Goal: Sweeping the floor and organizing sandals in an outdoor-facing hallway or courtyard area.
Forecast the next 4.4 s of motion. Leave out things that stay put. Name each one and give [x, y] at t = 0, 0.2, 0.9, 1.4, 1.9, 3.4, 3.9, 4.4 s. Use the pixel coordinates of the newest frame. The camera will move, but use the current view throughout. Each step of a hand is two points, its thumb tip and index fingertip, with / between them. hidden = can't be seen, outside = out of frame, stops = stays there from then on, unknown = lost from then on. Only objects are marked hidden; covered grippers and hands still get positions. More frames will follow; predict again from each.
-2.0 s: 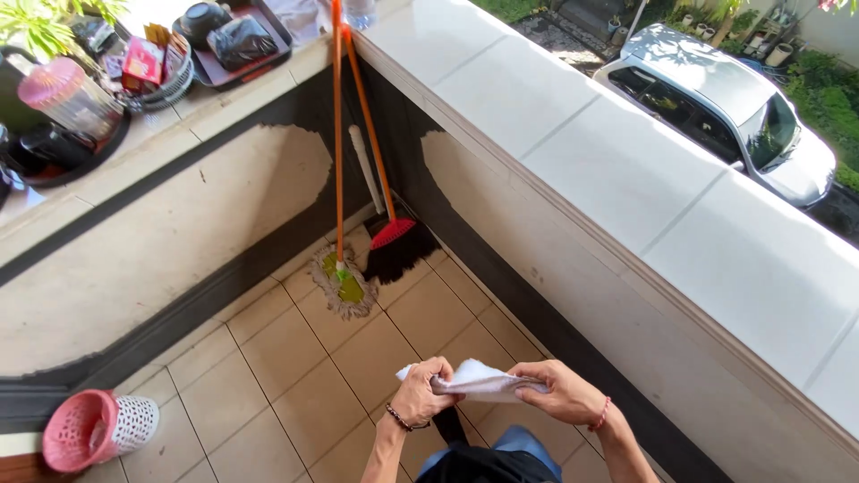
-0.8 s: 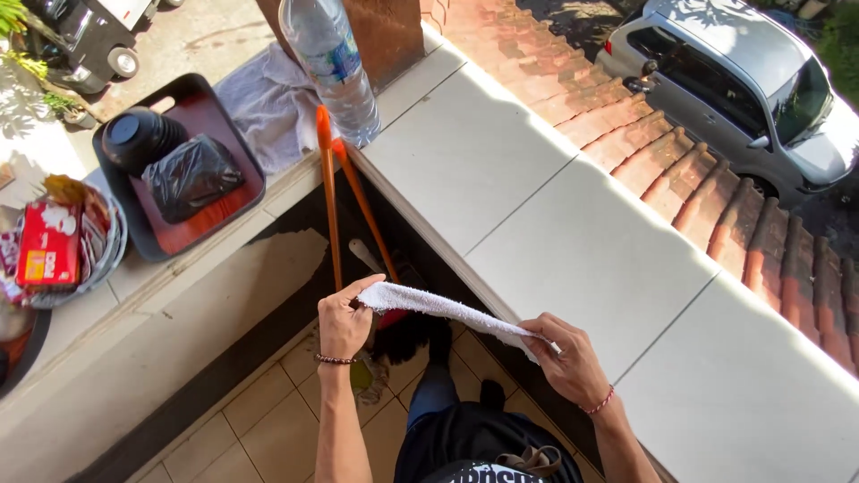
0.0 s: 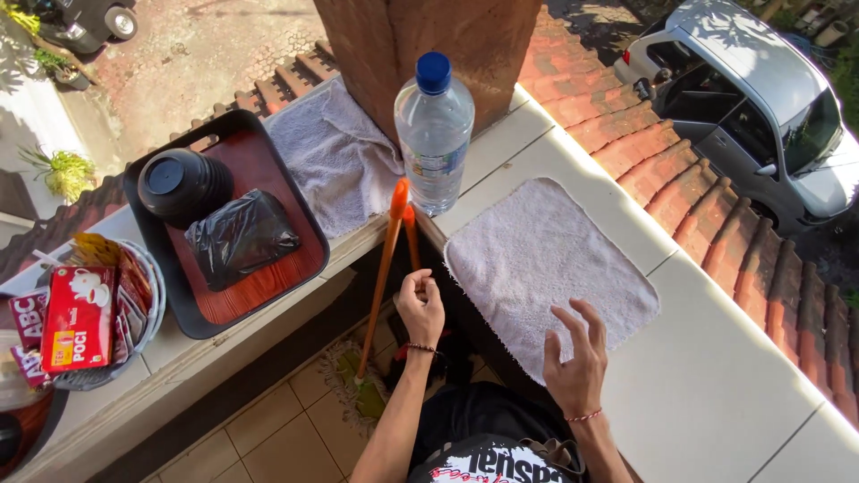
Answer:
orange-handled broom with black bristles: [413, 248] [421, 274] [451, 349] [459, 392] outside outside outside outside
left hand: [436, 275]/[436, 268] [426, 272]/[408, 255] [489, 369]/[474, 358] outside/[479, 461] outside outside outside outside
right hand: [550, 330]/[557, 309] [525, 331]/[522, 310] [504, 422]/[508, 375] outside outside outside outside outside

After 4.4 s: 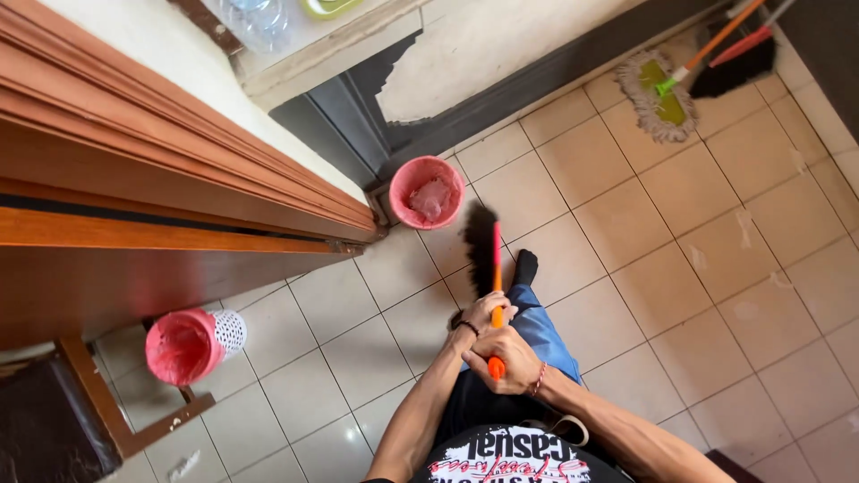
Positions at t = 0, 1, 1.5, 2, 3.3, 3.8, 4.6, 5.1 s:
orange-handled broom with black bristles: [497, 288] [578, 300] [559, 296] [666, 231] [639, 163] [721, 130] [737, 113] [678, 108]
left hand: [513, 310]/[506, 311] [567, 330]/[558, 331] [565, 323]/[555, 325] [640, 268]/[629, 269] [604, 214]/[596, 214] [668, 185]/[660, 181] [672, 173]/[684, 175] [640, 167]/[645, 171]
right hand: [468, 357]/[493, 366] [524, 386]/[553, 395] [629, 346]/[655, 360] [674, 316]/[710, 325] [663, 166]/[678, 188] [681, 124]/[708, 149] [687, 115]/[712, 139] [728, 103]/[742, 122]

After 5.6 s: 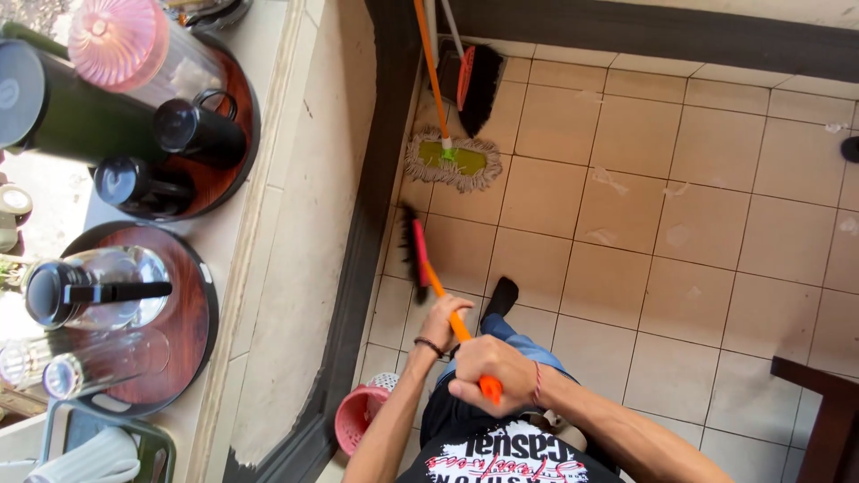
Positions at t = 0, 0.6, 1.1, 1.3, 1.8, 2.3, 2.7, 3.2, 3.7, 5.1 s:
orange-handled broom with black bristles: [440, 295] [528, 221] [449, 192] [447, 172] [423, 136] [476, 168] [442, 158] [482, 169] [423, 177] [525, 141]
left hand: [467, 310]/[473, 307] [529, 264]/[541, 260] [469, 227]/[477, 224] [467, 211]/[474, 203] [448, 177]/[455, 173] [490, 220]/[499, 219] [467, 219]/[478, 211] [492, 218]/[504, 215] [450, 217]/[456, 218] [527, 202]/[536, 203]
right hand: [456, 390]/[490, 387] [481, 332]/[507, 338] [450, 215]/[468, 228] [438, 186]/[453, 197] [418, 168]/[440, 172] [431, 210]/[456, 218] [428, 217]/[466, 218] [437, 208]/[465, 215] [435, 195]/[461, 205] [488, 192]/[529, 198]

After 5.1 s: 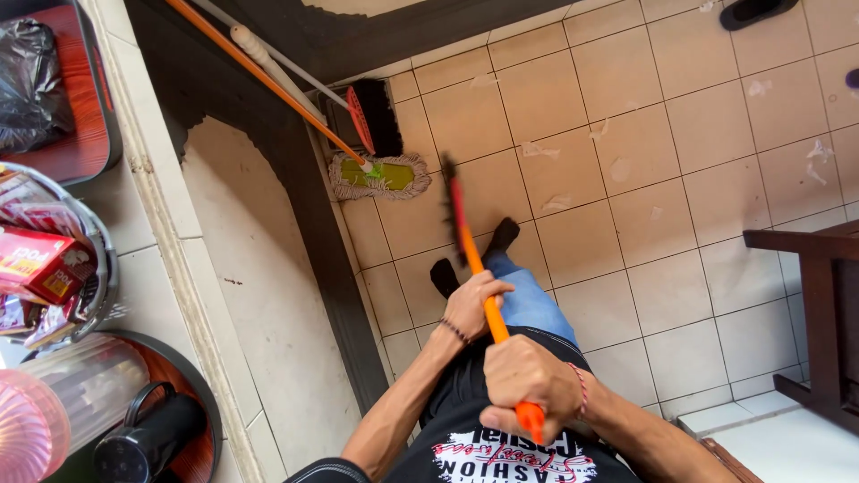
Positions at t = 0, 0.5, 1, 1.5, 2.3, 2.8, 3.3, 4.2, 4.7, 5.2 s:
orange-handled broom with black bristles: [476, 268] [499, 189] [539, 113] [589, 60] [581, 5] outside outside [623, 76] [602, 215] [596, 187]
left hand: [500, 297]/[509, 293] [514, 225]/[522, 221] [547, 171]/[559, 159] [572, 123]/[587, 118] [553, 77]/[567, 80] [488, 86]/[506, 85] [586, 80]/[618, 73] [562, 145]/[570, 154] [522, 261]/[525, 274] [538, 213]/[543, 224]
right hand: [487, 408]/[528, 395] [528, 250]/[556, 251] [606, 191]/[644, 181] [586, 116]/[619, 118] outside/[571, 17] outside outside/[597, 11] [628, 80]/[615, 96] [628, 177]/[610, 183] [575, 221]/[564, 233]

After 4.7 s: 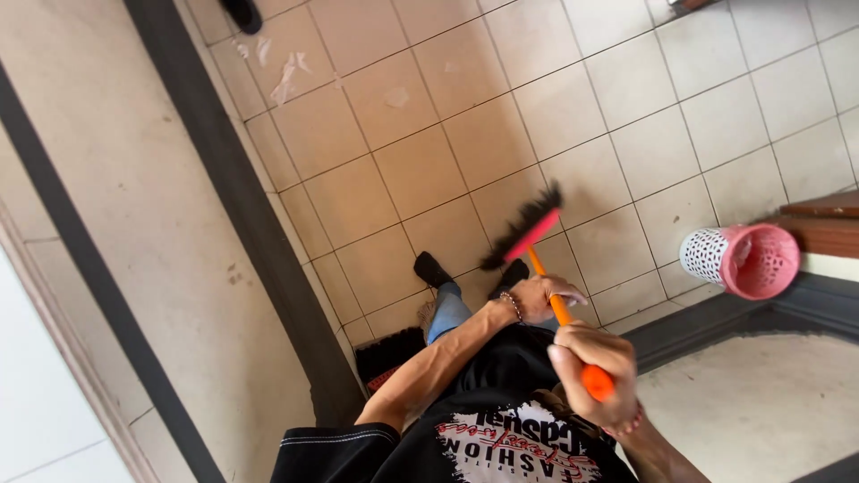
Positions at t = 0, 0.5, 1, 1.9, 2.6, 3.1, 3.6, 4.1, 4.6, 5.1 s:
orange-handled broom with black bristles: [540, 268] [494, 244] [711, 305] [716, 279] [594, 172] [766, 169] [622, 139] outside [698, 126] outside
left hand: [571, 305]/[584, 302] [503, 261]/[514, 255] [674, 334]/[683, 333] [677, 318]/[686, 320] [572, 213]/[578, 211] [718, 213]/[725, 211] [624, 181]/[622, 175] [811, 194]/[817, 193] [674, 170]/[675, 165] [825, 134]/[839, 129]
right hand: [557, 346]/[561, 357] [564, 322]/[573, 326] [700, 360]/[732, 386] [819, 388]/[845, 413] [691, 250]/[703, 259] [784, 228]/[805, 240] [759, 182]/[756, 185] outside outside outside

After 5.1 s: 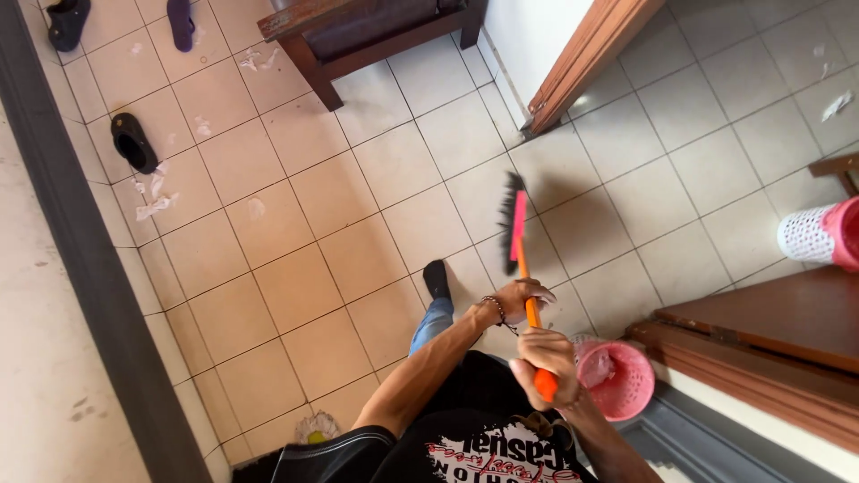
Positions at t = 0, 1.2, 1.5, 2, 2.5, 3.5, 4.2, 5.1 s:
orange-handled broom with black bristles: [523, 272] [518, 128] [457, 134] [473, 74] [415, 62] [358, 63] [442, 6] [418, 18]
left hand: [541, 303]/[550, 298] [537, 171]/[547, 165] [480, 179]/[482, 168] [514, 117]/[521, 106] [441, 115]/[444, 111] [395, 106]/[400, 100] [480, 60]/[488, 52] [464, 69]/[474, 55]
right hand: [518, 361]/[537, 372] [499, 180]/[525, 183] [479, 145]/[498, 141] [570, 40]/[585, 52] [413, 70]/[431, 63] [356, 41]/[376, 39] [413, 27]/[436, 25] outside/[441, 14]

